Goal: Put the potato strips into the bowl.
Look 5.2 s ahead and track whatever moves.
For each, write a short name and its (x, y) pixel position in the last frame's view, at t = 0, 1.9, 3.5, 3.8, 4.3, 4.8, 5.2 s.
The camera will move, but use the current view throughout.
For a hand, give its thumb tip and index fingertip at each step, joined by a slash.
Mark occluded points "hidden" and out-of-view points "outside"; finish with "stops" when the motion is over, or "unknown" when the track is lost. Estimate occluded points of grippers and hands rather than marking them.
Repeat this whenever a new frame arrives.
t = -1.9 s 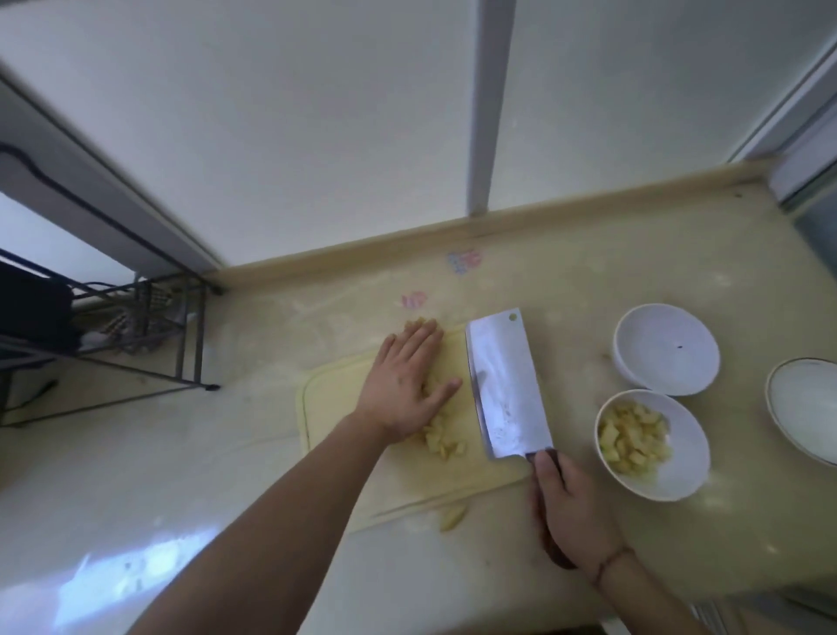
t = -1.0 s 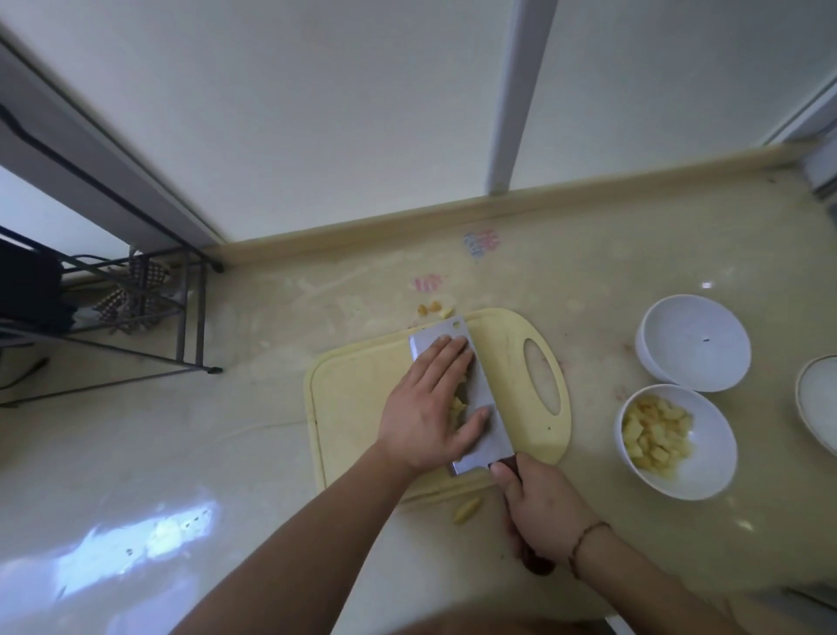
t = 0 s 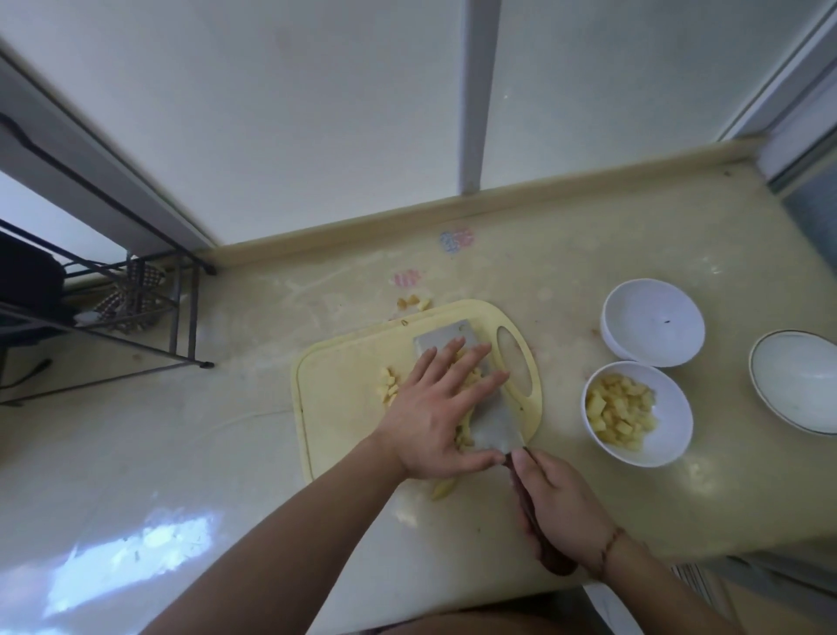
cleaver with brown handle: (481, 411) hidden hidden (512, 429) (536, 414) (529, 406) (470, 405)
large bunch of diced potato: (464, 426) hidden (636, 412) stops
small bunch of diced potato: (388, 386) (388, 386) (388, 386) (429, 428) (424, 439) (428, 430) (429, 420)

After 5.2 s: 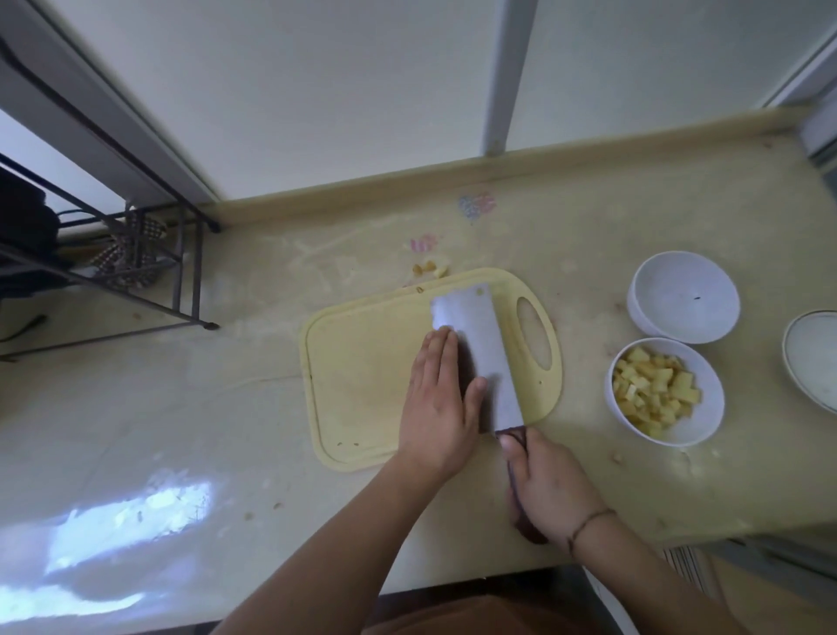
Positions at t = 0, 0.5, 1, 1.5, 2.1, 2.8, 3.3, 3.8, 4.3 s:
cleaver with brown handle: (487, 377) (477, 371) (492, 370) (495, 370) (495, 371) (496, 373) (501, 376) (500, 378) (512, 388)
small bunch of diced potato: (451, 388) (455, 372) (468, 376) (472, 378) (474, 378) (475, 379) (478, 384) (478, 384) (495, 405)
left hand: (476, 372)/(448, 333) (448, 356)/(447, 323) (431, 384)/(422, 343) (422, 384)/(427, 379) (416, 377)/(427, 373) (416, 367)/(429, 352) (442, 430)/(430, 431) (440, 355)/(447, 345) (487, 374)/(495, 369)
right hand: (503, 433)/(501, 440) (504, 422)/(497, 460) (524, 422)/(517, 464) (530, 420)/(526, 463) (529, 421)/(526, 459) (532, 423)/(525, 460) (537, 426)/(532, 464) (535, 428)/(528, 463) (546, 440)/(536, 471)

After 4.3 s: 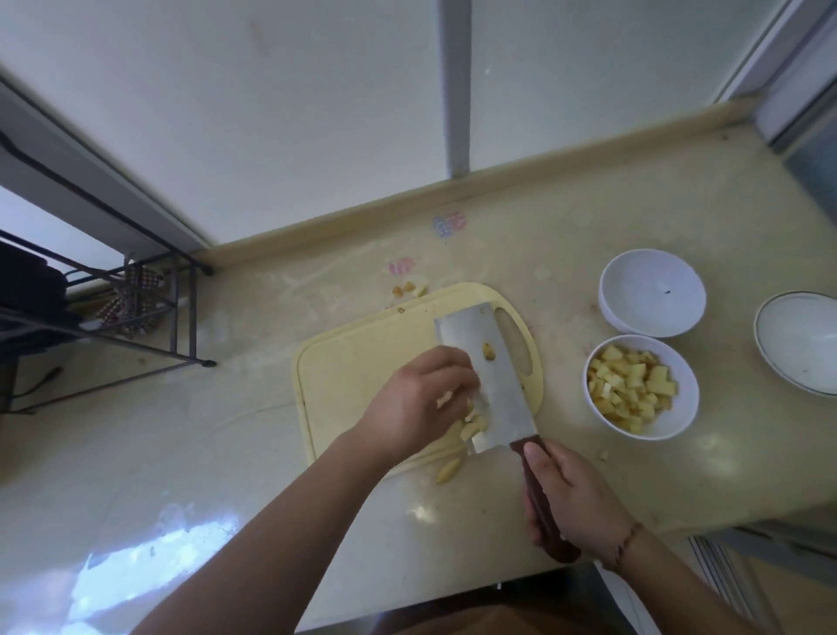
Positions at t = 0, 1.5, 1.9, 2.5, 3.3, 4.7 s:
cleaver with brown handle: (490, 395) hidden hidden hidden (482, 375) (469, 377)
small bunch of diced potato: (471, 414) hidden hidden (635, 387) stops
left hand: (464, 385)/(470, 380) (689, 415)/(711, 392) unknown

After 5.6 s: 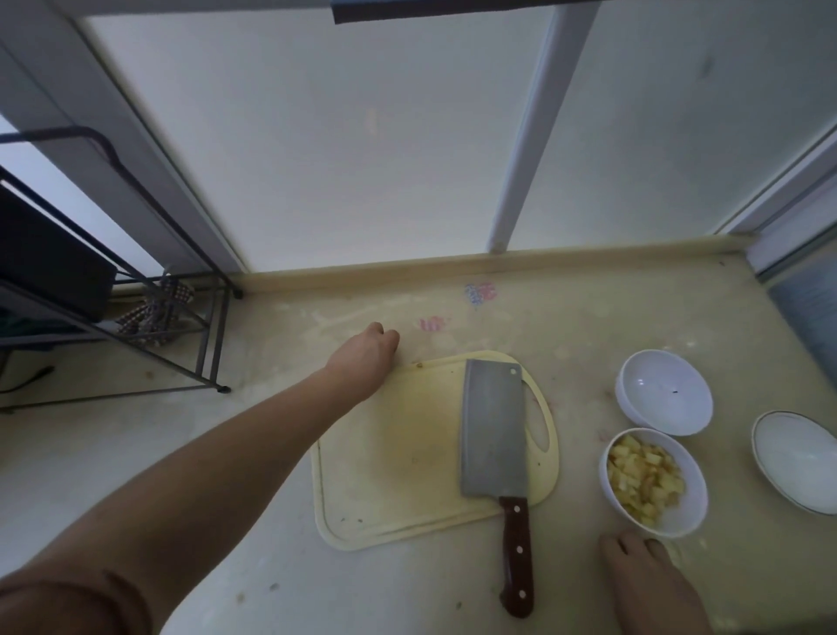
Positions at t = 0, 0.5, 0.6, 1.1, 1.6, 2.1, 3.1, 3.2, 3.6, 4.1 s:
small potato scraps: hidden hidden (369, 372) (417, 452) outside outside hidden hidden hidden hidden
single potato strip: hidden hidden hidden (420, 489) outside outside hidden hidden hidden hidden
left hand: (377, 349)/(381, 351) (380, 351)/(382, 354) (396, 367)/(385, 359) (424, 430)/(426, 437) (225, 603)/(264, 596) outside outside outside (447, 598)/(458, 616) (609, 482)/(608, 478)
right hand: (619, 580)/(616, 575) (596, 607)/(593, 562) (573, 566)/(567, 542) (429, 482)/(430, 486) outside unknown

